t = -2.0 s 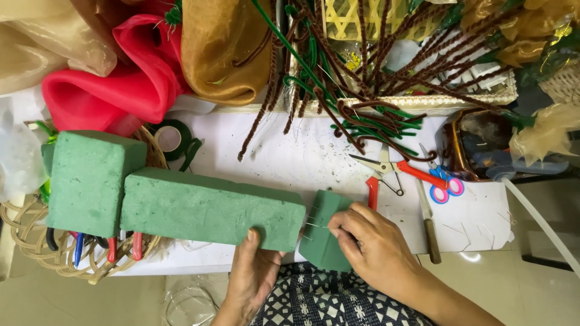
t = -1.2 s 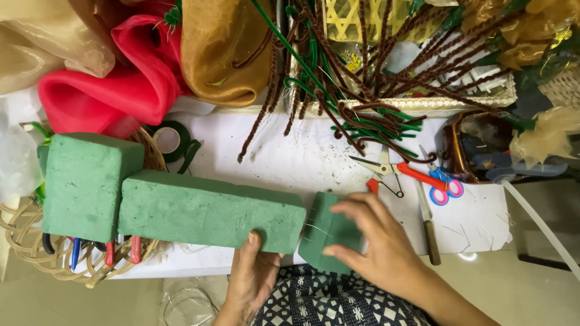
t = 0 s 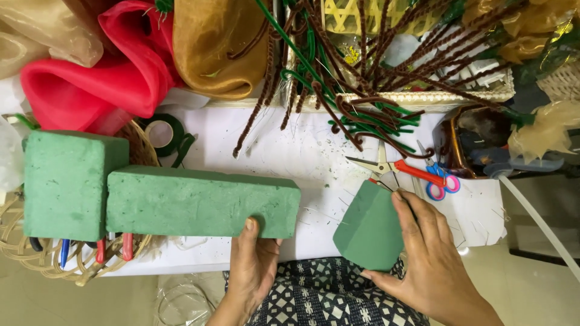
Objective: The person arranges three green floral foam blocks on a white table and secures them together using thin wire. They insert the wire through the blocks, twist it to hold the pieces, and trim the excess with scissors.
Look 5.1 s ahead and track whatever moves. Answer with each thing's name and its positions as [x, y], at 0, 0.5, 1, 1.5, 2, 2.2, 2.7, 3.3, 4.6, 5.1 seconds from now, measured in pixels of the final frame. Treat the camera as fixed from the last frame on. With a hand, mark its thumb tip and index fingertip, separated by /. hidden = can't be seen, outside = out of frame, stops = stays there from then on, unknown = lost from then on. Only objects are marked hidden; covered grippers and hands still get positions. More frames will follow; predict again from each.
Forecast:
small green foam block: [370, 226] [361, 222] [356, 214] [348, 210] [341, 210] [335, 209] [339, 213] [344, 217] [337, 213] [337, 216]
left hand: [253, 223]/[264, 221] [254, 222]/[265, 216] [253, 220]/[266, 215] [253, 218]/[269, 217] [256, 219]/[271, 217] [257, 220]/[269, 221] [253, 220]/[270, 216] [254, 220]/[271, 218] [256, 218]/[270, 218] [257, 220]/[279, 217]
right hand: [364, 275]/[395, 195] [357, 268]/[385, 191] [352, 262]/[378, 185] [346, 256]/[367, 181] [342, 256]/[358, 175] [336, 257]/[351, 174] [339, 261]/[358, 176] [343, 266]/[351, 181] [335, 261]/[342, 178] [338, 267]/[333, 187]

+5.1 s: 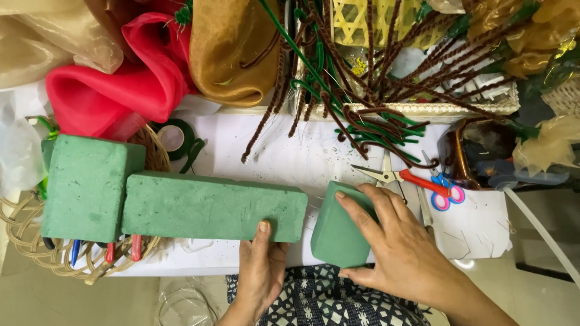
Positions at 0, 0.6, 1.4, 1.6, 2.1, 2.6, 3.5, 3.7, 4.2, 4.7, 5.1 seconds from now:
large green foam block: [91, 187] [89, 188] [90, 188] [90, 189] [91, 191] [91, 194] [90, 202] [95, 215] [74, 232] [145, 203] [157, 201]
long green foam block: [214, 207] [212, 207] [213, 207] [213, 208] [215, 208] [216, 209] [215, 211] [219, 212] [222, 217] [293, 195] [296, 196]
small green foam block: [343, 224] [347, 221] [339, 215] [338, 216] [335, 212] [332, 207] [332, 200] [333, 196] [344, 187] [412, 169] [408, 174]
left hand: [265, 224]/[285, 223] [263, 225]/[279, 222] [267, 224]/[278, 231] [266, 223]/[279, 230] [269, 223]/[279, 234] [272, 226]/[281, 235] [262, 225]/[286, 229] [263, 321]/[283, 277] [69, 255]/[39, 241] [153, 238]/[105, 194] [160, 237]/[118, 192]
right hand: [343, 274]/[340, 194] [347, 270]/[336, 201] [338, 261]/[333, 190] [336, 261]/[332, 192] [334, 257]/[328, 191] [332, 254]/[321, 184] [341, 218]/[360, 167] [342, 207]/[360, 162] [359, 196]/[376, 160] [423, 178]/[435, 143] [419, 186]/[438, 154]

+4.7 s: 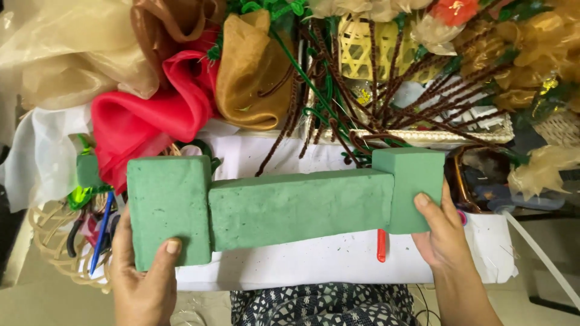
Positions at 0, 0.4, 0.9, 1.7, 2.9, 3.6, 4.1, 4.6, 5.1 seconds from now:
large green foam block: [169, 212] [177, 211] [201, 225] [202, 235] [203, 256] [227, 220] [222, 191] [221, 187] [223, 171]
long green foam block: [300, 209] [303, 211] [315, 225] [317, 238] [310, 267] [323, 239] [311, 211] [304, 202] [306, 190]
small green foam block: [411, 190] [407, 195] [417, 209] [426, 226] [413, 262] [422, 244] [406, 217] [399, 203] [401, 199]
left hand: [174, 244]/[134, 202] [179, 243]/[144, 202] [203, 252]/[176, 216] [184, 282]/[193, 235] [201, 291]/[192, 255] [216, 255]/[228, 254] [225, 223]/[230, 228] [291, 264]/[282, 246] [339, 228]/[346, 183]
right hand: [420, 198]/[431, 166] [417, 206]/[435, 177] [423, 221]/[441, 188] [447, 245]/[438, 200] [455, 232]/[420, 225] [444, 249]/[437, 213] [428, 220]/[429, 193] [421, 204]/[424, 178] [419, 204]/[425, 178]

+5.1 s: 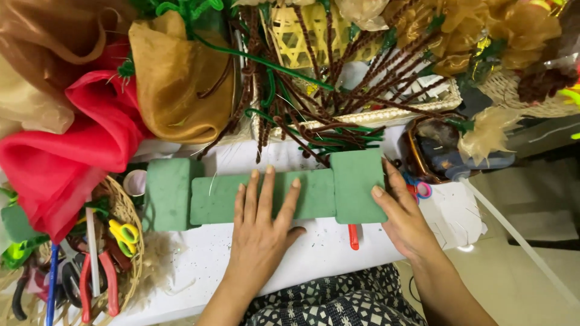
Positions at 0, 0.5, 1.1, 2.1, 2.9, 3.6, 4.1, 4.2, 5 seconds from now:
large green foam block: [169, 194] [173, 198] [174, 198] [174, 198] [173, 205] stops
long green foam block: [263, 197] [262, 211] [263, 219] [264, 221] [269, 206] stops
small green foam block: [359, 187] [357, 213] [366, 227] [369, 231] [358, 198] stops
red-handled snips: [353, 235] [353, 235] [353, 235] [416, 170] [415, 156] [280, 217] [21, 233] [20, 234] [60, 232]
left hand: [304, 227]/[297, 183] [294, 237]/[290, 183] [292, 249]/[292, 194] [293, 255]/[294, 199] [313, 234]/[299, 174] [250, 249]/[251, 223] [12, 281]/[18, 268] [9, 279]/[18, 270] [74, 250]/[63, 237]
right hand: [377, 189]/[382, 159] [386, 223]/[376, 208] [354, 252]/[375, 203] [441, 222]/[436, 198] [457, 227]/[455, 202] [369, 241]/[345, 212] [406, 179]/[409, 156] [420, 170]/[408, 170] [369, 136]/[361, 121]

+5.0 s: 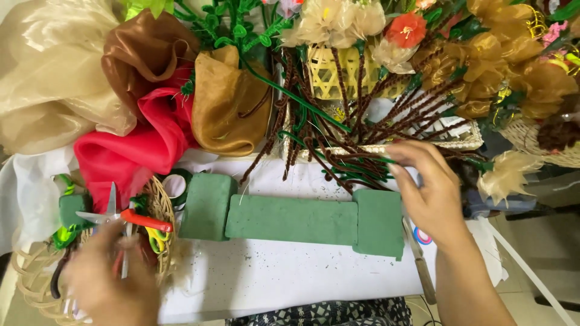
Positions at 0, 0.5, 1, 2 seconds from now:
long green pipe cleaner: [276, 87] [284, 79] [278, 66] [261, 107]
left hand: [124, 236]/[118, 223] [273, 231]/[263, 208] [295, 253]/[290, 205] [306, 258]/[299, 214]
right hand: [393, 165]/[388, 151] [317, 126]/[325, 112] [324, 109]/[327, 106] [298, 213]/[300, 206]

